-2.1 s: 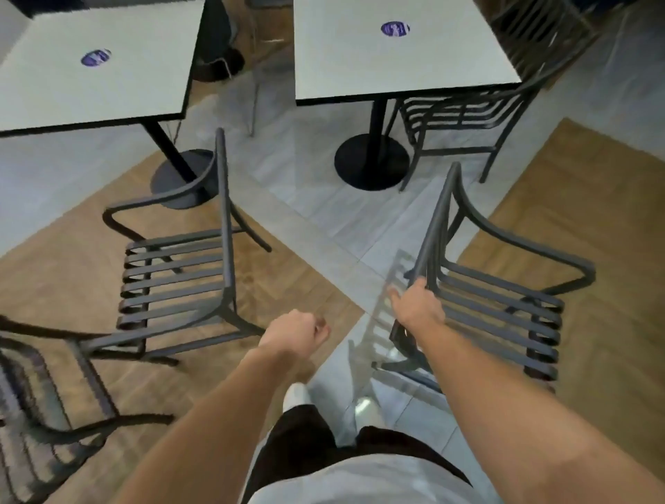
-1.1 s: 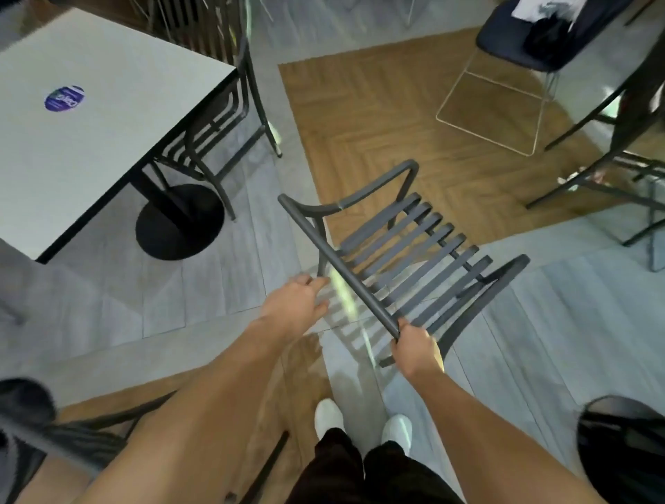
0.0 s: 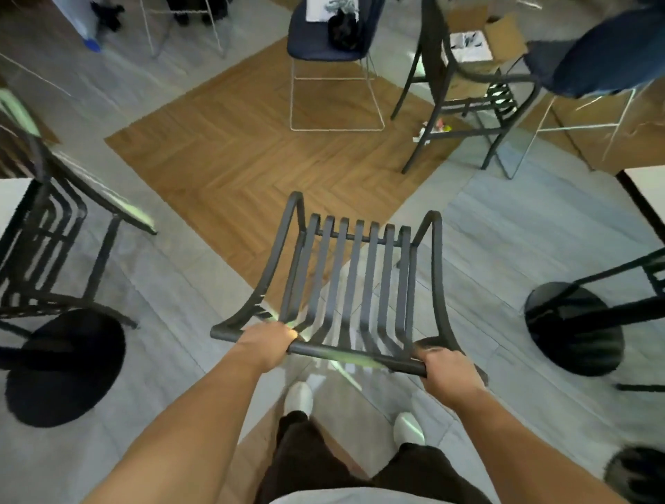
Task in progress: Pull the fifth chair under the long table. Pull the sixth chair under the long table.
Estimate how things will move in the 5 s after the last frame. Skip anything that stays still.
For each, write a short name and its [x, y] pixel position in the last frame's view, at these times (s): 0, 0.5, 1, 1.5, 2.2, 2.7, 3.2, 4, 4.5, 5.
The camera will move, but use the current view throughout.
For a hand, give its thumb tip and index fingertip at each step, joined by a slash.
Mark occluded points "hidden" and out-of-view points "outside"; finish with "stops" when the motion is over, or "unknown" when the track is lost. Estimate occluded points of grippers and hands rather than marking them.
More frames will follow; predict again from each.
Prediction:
dark gray slatted armchair: [348, 286] [357, 300] [408, 331] [453, 351] [533, 329] [560, 306] [580, 305] [563, 328] stops
left hand: [279, 342]/[290, 343] [268, 338]/[284, 346] [310, 337]/[324, 351] [375, 320]/[381, 333] [482, 272]/[487, 285] [514, 250]/[520, 262] [535, 242]/[541, 252] [580, 385]/[584, 398] outside outside
right hand: [423, 368]/[410, 358] [399, 403]/[396, 385] [429, 465]/[427, 434] [446, 482]/[455, 455] [545, 411]/[550, 398] [579, 372]/[583, 366] [586, 352]/[600, 354] [546, 464]/[554, 490] outside outside

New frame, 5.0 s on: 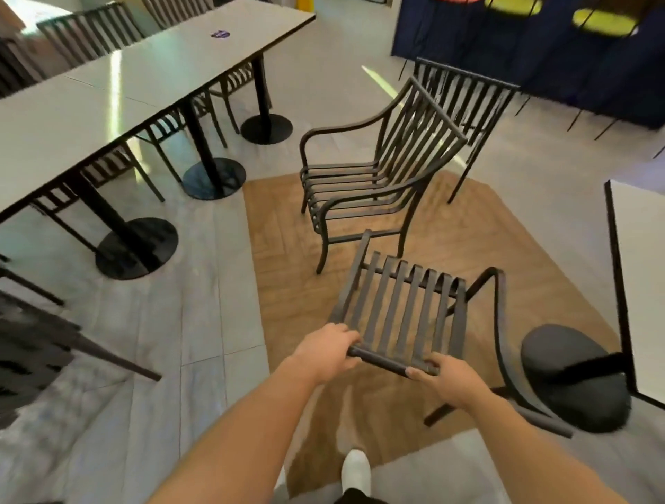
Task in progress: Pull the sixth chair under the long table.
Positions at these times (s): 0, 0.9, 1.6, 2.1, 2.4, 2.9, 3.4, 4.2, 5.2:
dark gray slatted armchair: [405, 317] [406, 327] [354, 327] [308, 325] [272, 323] [235, 302] [208, 269] [170, 251] [155, 238]
left hand: [361, 357]/[358, 342] [364, 360]/[377, 358] [310, 386]/[319, 386] [265, 395]/[272, 392] [236, 394]/[242, 387] [203, 349]/[209, 345] [172, 295]/[179, 294] [149, 251]/[151, 250] [137, 227]/[134, 228]
right hand: [403, 368]/[421, 361] [457, 398]/[451, 393] [405, 391]/[400, 387] [359, 374]/[350, 372] [323, 350]/[312, 348] [282, 298]/[271, 302] [247, 249]/[243, 254] [201, 201]/[187, 208] [174, 187]/[170, 190]

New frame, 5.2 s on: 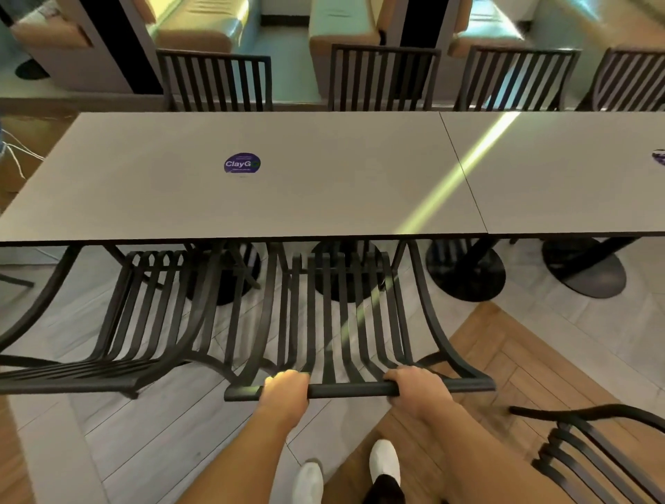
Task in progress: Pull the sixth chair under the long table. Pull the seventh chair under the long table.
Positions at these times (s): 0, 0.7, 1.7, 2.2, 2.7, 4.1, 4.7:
dark gray slatted armchair: [603, 457] [603, 457] [603, 457] [603, 457] [603, 457] outside outside
left hand: [307, 393]/[306, 384] [447, 442]/[435, 431] outside outside outside outside outside
right hand: [387, 392]/[381, 383] [504, 484]/[503, 472] outside outside outside outside outside

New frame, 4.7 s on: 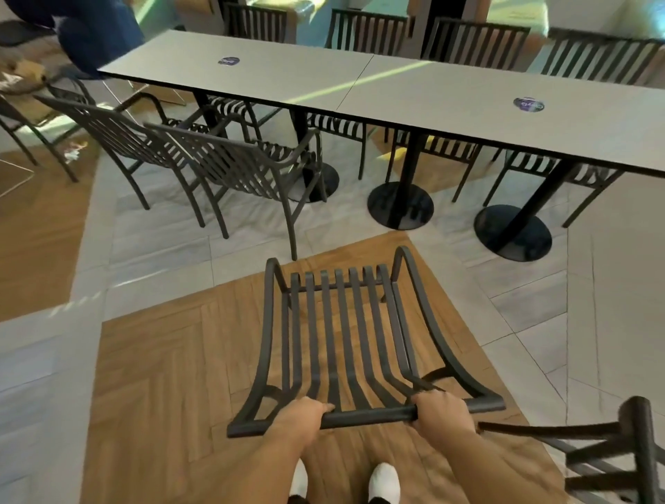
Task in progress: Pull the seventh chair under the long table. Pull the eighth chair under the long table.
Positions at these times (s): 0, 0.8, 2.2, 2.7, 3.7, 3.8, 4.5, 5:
dark gray slatted armchair: [343, 341] [358, 295] [380, 223] [399, 219] stops
dark gray slatted armchair: [613, 452] [613, 452] [613, 452] [613, 452] [613, 452] [613, 452] outside outside
left hand: [315, 425]/[335, 399] [288, 306]/[320, 302] [338, 194]/[356, 194] [399, 176]/[395, 179] [578, 352]/[556, 351] [594, 393]/[572, 389] [640, 495]/outside [641, 468]/[644, 493]
right hand: [406, 414]/[410, 411] [380, 339]/[379, 339] [405, 209]/[405, 211] [408, 189]/[414, 197] [605, 437]/[598, 427] [626, 483]/[617, 473] outside outside

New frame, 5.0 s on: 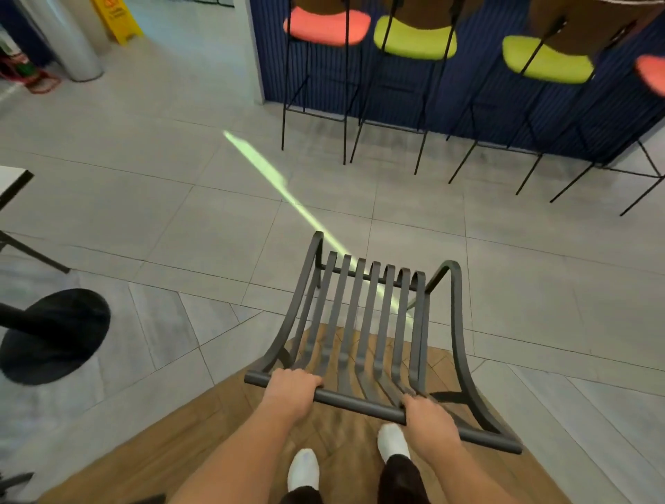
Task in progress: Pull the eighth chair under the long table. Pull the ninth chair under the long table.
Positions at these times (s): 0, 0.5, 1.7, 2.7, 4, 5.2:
dark gray slatted armchair: [364, 330] [359, 320] [187, 364] [96, 328] [77, 326] [77, 326]
left hand: [304, 387]/[322, 380] [315, 392]/[333, 373] [179, 481]/[189, 437] [74, 390]/[82, 364] outside [7, 119]/[16, 130]
right hand: [407, 420]/[400, 412] [417, 390]/[409, 386] [259, 359]/[255, 364] [138, 286]/[136, 293] [22, 208]/[44, 209] [26, 102]/[46, 109]

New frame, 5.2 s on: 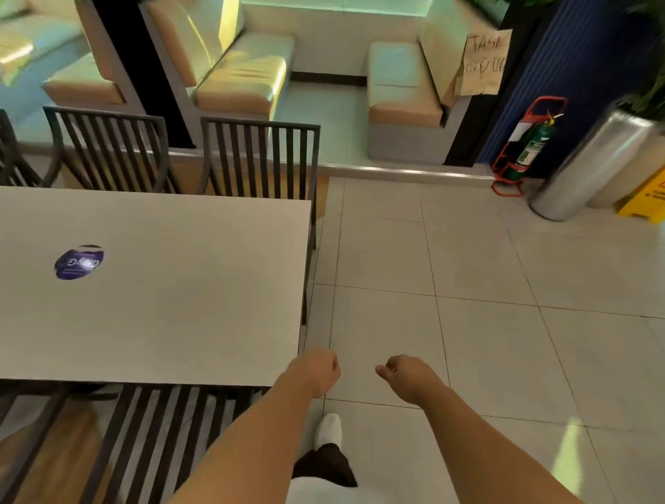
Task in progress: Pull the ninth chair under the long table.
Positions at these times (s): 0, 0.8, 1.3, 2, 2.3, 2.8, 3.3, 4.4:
left hand: [337, 365]/[334, 369] [359, 215]/[357, 223] [345, 152]/[344, 158] [313, 98]/[314, 104] [299, 91]/[301, 97] [267, 91]/[270, 98] [253, 112]/[255, 120] [288, 125]/[290, 136]
right hand: [379, 366]/[389, 376] [382, 203]/[389, 213] [360, 136]/[365, 144] [324, 93]/[328, 99] [309, 84]/[312, 89] [275, 84]/[277, 89] [240, 95]/[243, 98] [243, 122]/[238, 131]

